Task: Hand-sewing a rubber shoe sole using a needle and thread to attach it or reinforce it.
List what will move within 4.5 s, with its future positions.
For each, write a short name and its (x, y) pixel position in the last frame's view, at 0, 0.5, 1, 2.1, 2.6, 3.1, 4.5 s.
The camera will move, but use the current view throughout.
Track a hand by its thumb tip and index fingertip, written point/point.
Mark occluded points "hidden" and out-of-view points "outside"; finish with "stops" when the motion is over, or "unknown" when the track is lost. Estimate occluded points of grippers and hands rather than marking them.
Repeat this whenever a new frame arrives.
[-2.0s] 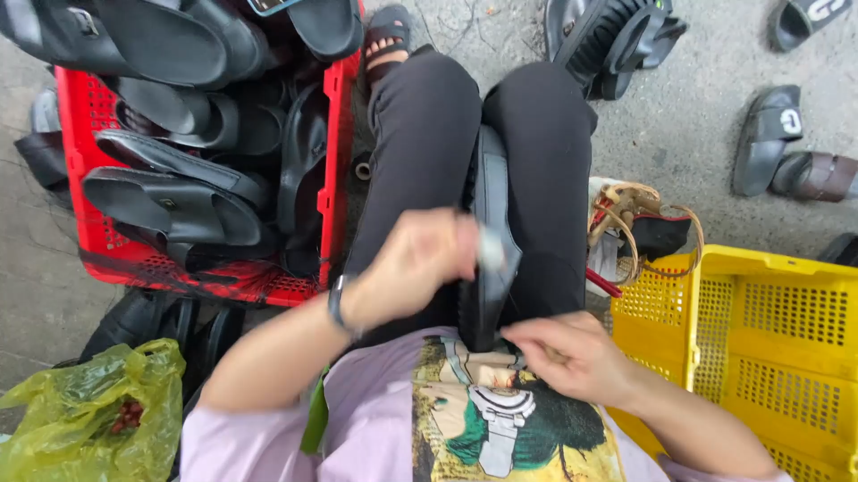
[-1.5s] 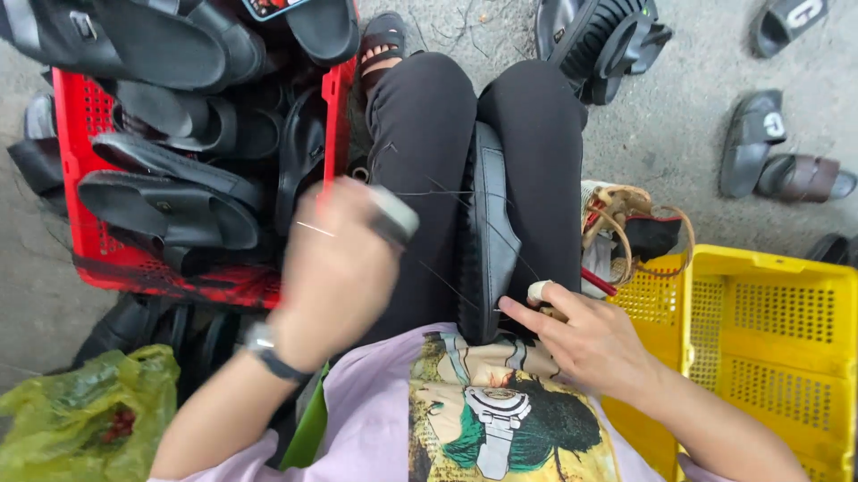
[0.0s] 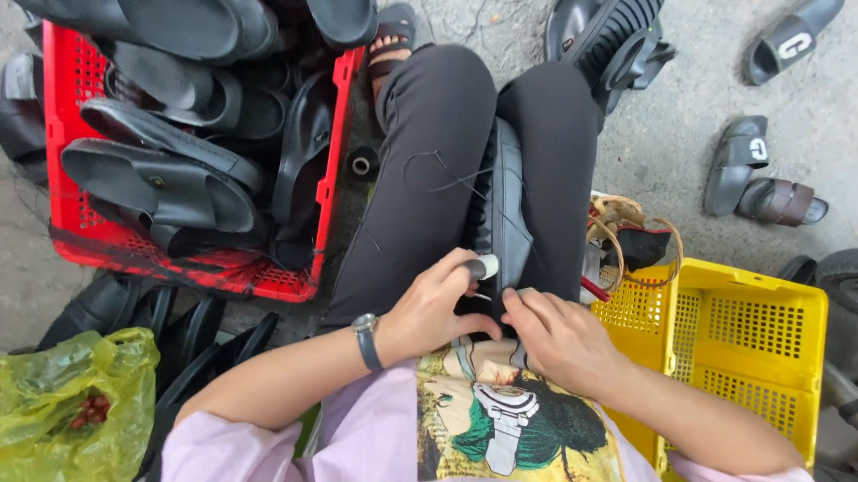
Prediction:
metal sewing needle: hidden (491, 303) (532, 330) (514, 307) (503, 300) (493, 294) hidden
black sewing thread: (449, 181) (448, 181) (461, 178) (460, 244) (380, 213) (375, 275) (543, 291)
left hand: (503, 334)/(476, 283) (477, 310)/(473, 295) (525, 337)/(500, 343) (450, 153)/(441, 194) (506, 312)/(483, 273) (482, 307)/(487, 291) (506, 340)/(459, 311)
right hand: (516, 315)/(508, 294) (510, 328)/(516, 306) (566, 339)/(547, 328) (534, 321)/(517, 292) (546, 312)/(517, 289) (521, 321)/(519, 293) unknown

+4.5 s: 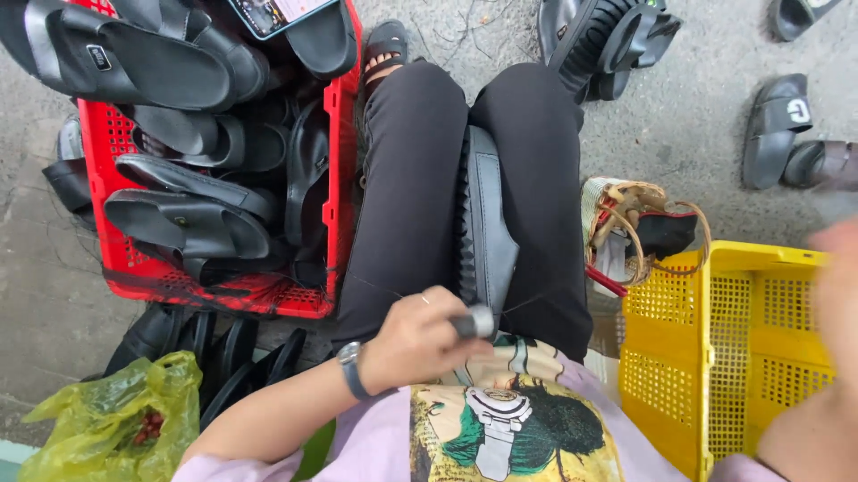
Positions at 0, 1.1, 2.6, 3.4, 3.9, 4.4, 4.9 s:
black rubber sandal with ridged sole: (484, 230) (482, 233) (483, 235) (481, 238) (488, 250) (492, 264) (482, 272)
metal sewing needle: hidden (492, 299) hidden (494, 302) (496, 309) (509, 335) hidden
black sewing thread: (530, 300) (364, 236) (528, 294) (436, 263) (366, 249) (373, 284) (380, 319)
left hand: (490, 353)/(444, 327) (477, 325)/(457, 268) (486, 340)/(439, 320) (391, 199)/(374, 201) (485, 331)/(462, 285) (462, 366)/(476, 360) (483, 355)/(472, 365)

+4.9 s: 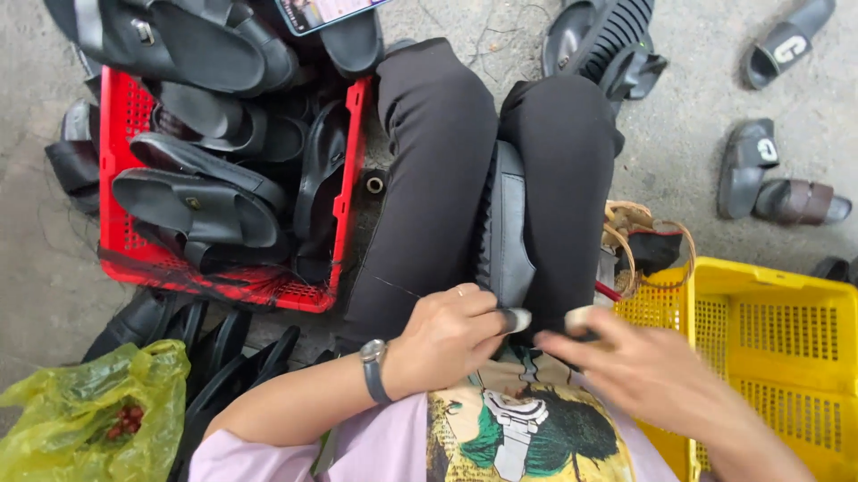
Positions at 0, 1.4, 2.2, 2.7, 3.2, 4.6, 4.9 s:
black rubber sandal with ridged sole: (504, 244) (505, 221) (493, 225) (500, 221) (507, 213) (499, 220) (499, 215)
metal sewing needle: hidden (520, 270) (487, 279) (500, 272) (530, 286) hidden (515, 263)
black sewing thread: (399, 288) (459, 212) (378, 229) (376, 256) (406, 244) hidden (446, 228)
left hand: (501, 323)/(490, 332) (434, 124)/(426, 154) (500, 295)/(472, 248) (481, 277)/(471, 262) (501, 282)/(496, 295) (485, 122)/(511, 156) (417, 166)/(392, 167)
right hand: (603, 361)/(552, 333) (546, 282)/(524, 261) (520, 296)/(515, 278) (518, 292)/(519, 262) (565, 301)/(545, 287) (529, 282)/(516, 273) (555, 271)/(523, 250)

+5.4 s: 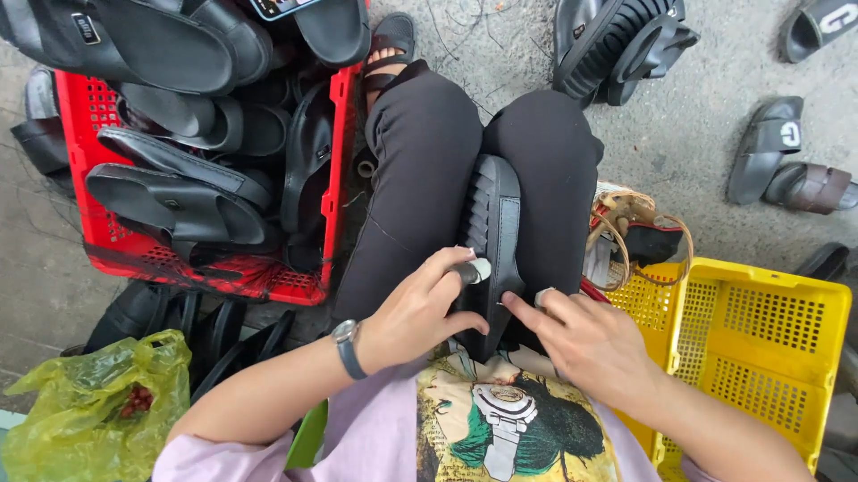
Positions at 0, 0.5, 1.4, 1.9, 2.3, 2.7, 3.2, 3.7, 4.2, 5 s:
metal sewing needle: (500, 304) (496, 301) (488, 294) (511, 310) (508, 305) (492, 301) (493, 301) (494, 302) (510, 308) (535, 317)
black sewing thread: (426, 260) (416, 254) (374, 276) hidden hidden hidden hidden (362, 269) (397, 278) (553, 272)
left hand: (489, 324)/(455, 288) (333, 220)/(295, 196) (476, 305)/(462, 292) (477, 315)/(463, 302) (474, 313)/(461, 303) (470, 308)/(457, 285) (475, 315)/(458, 297) (473, 304)/(445, 290) (513, 317)/(489, 321) (517, 338)/(475, 344)
right hand: (530, 330)/(507, 297) (532, 320)/(512, 294) (512, 320)/(518, 293) (556, 323)/(522, 303) (549, 318)/(515, 298) (512, 314)/(516, 304) (547, 320)/(505, 299) (511, 322)/(515, 299) (597, 344)/(554, 318) (562, 327)/(555, 317)

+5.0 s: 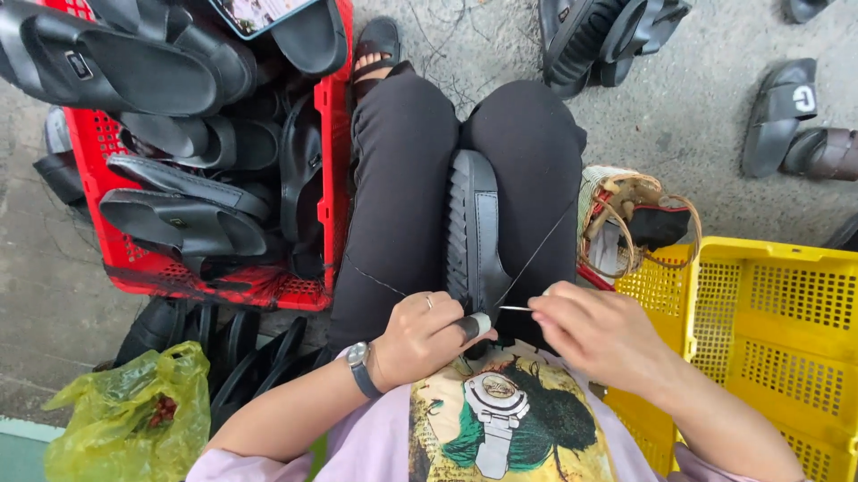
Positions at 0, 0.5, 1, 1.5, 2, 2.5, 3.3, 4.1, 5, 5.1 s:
metal sewing needle: (515, 308) (509, 313) (497, 307) (486, 309) hidden hidden (482, 290) (470, 287) (501, 293) (504, 293)
black sewing thread: (530, 261) (534, 258) (534, 259) (532, 264) (527, 292) (461, 272) (359, 241) hidden (368, 285) (365, 280)
left hand: (493, 329)/(452, 338) (481, 315)/(456, 337) (494, 333)/(449, 343) (460, 329)/(434, 340) (473, 347)/(435, 333) (436, 271)/(440, 303) (466, 308)/(439, 259) (458, 298)/(437, 281) (470, 323)/(439, 310) (454, 304)/(445, 320)
right hand: (543, 316)/(535, 307) (530, 320)/(530, 316) (519, 321)/(516, 315) (518, 316)/(502, 301) (701, 278)/(698, 256) (524, 335)/(508, 318) (530, 302)/(491, 284) (504, 306)/(488, 282) (597, 306)/(570, 279) (517, 324)/(508, 272)

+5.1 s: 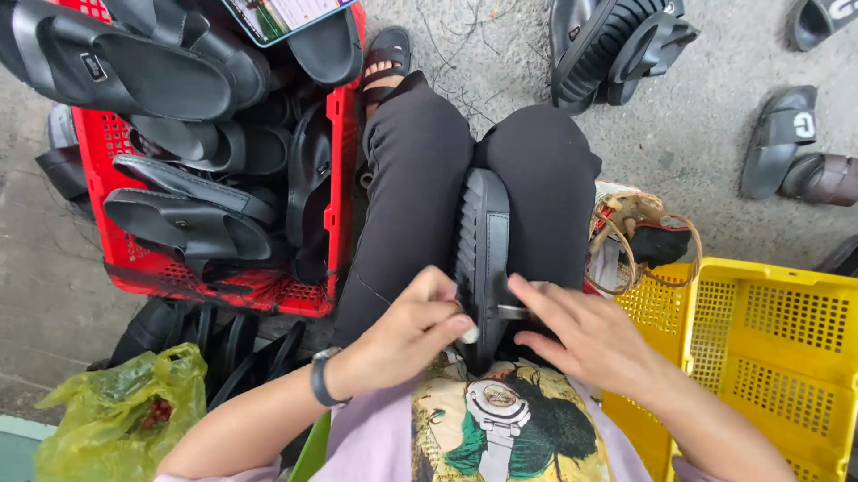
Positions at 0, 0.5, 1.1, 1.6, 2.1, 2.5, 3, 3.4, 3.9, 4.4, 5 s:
metal sewing needle: (512, 309) (502, 303) (471, 288) (475, 288) (490, 292) (598, 255) (780, 193) (639, 240) (501, 287) (466, 279) (472, 281)
black sewing thread: (375, 291) (432, 250) (366, 255) (362, 274) (375, 275) (385, 276) (548, 276) (499, 271) (443, 265) (371, 241) (366, 274)
left hand: (465, 320)/(455, 335) (386, 176)/(400, 196) (478, 309)/(449, 274) (462, 293)/(449, 284) (450, 317)/(462, 302) (502, 314)/(501, 281) (493, 343)/(445, 331) (471, 289)/(485, 305) (386, 194)/(371, 170) (475, 299)/(451, 259) (469, 298)/(446, 280)
right hand: (523, 340)/(517, 289) (523, 322)/(510, 292) (509, 300)/(499, 289) (502, 312)/(502, 288) (507, 313)/(511, 288) (602, 309)/(549, 284) (761, 247)/(746, 253) (535, 332)/(519, 307) (542, 297)/(505, 275) (507, 293)/(496, 277) (499, 302)/(496, 283)

